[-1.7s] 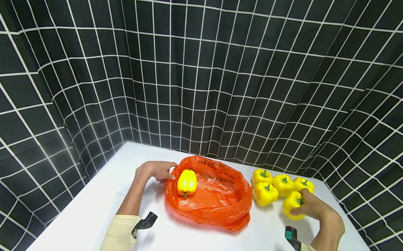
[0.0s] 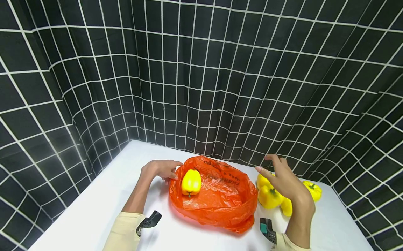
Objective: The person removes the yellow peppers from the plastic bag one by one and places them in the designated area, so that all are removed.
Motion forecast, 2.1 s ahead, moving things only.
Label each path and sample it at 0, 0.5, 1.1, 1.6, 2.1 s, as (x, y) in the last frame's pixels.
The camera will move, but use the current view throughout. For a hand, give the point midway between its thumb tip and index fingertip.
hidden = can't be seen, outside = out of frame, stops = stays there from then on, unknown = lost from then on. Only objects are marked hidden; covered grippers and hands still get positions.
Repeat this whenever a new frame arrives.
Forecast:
yellow bell pepper: (191, 183) (191, 183) (190, 184) (195, 183) (227, 173)
right hand: (265, 164) (211, 158) (193, 185) (200, 187) (228, 174)

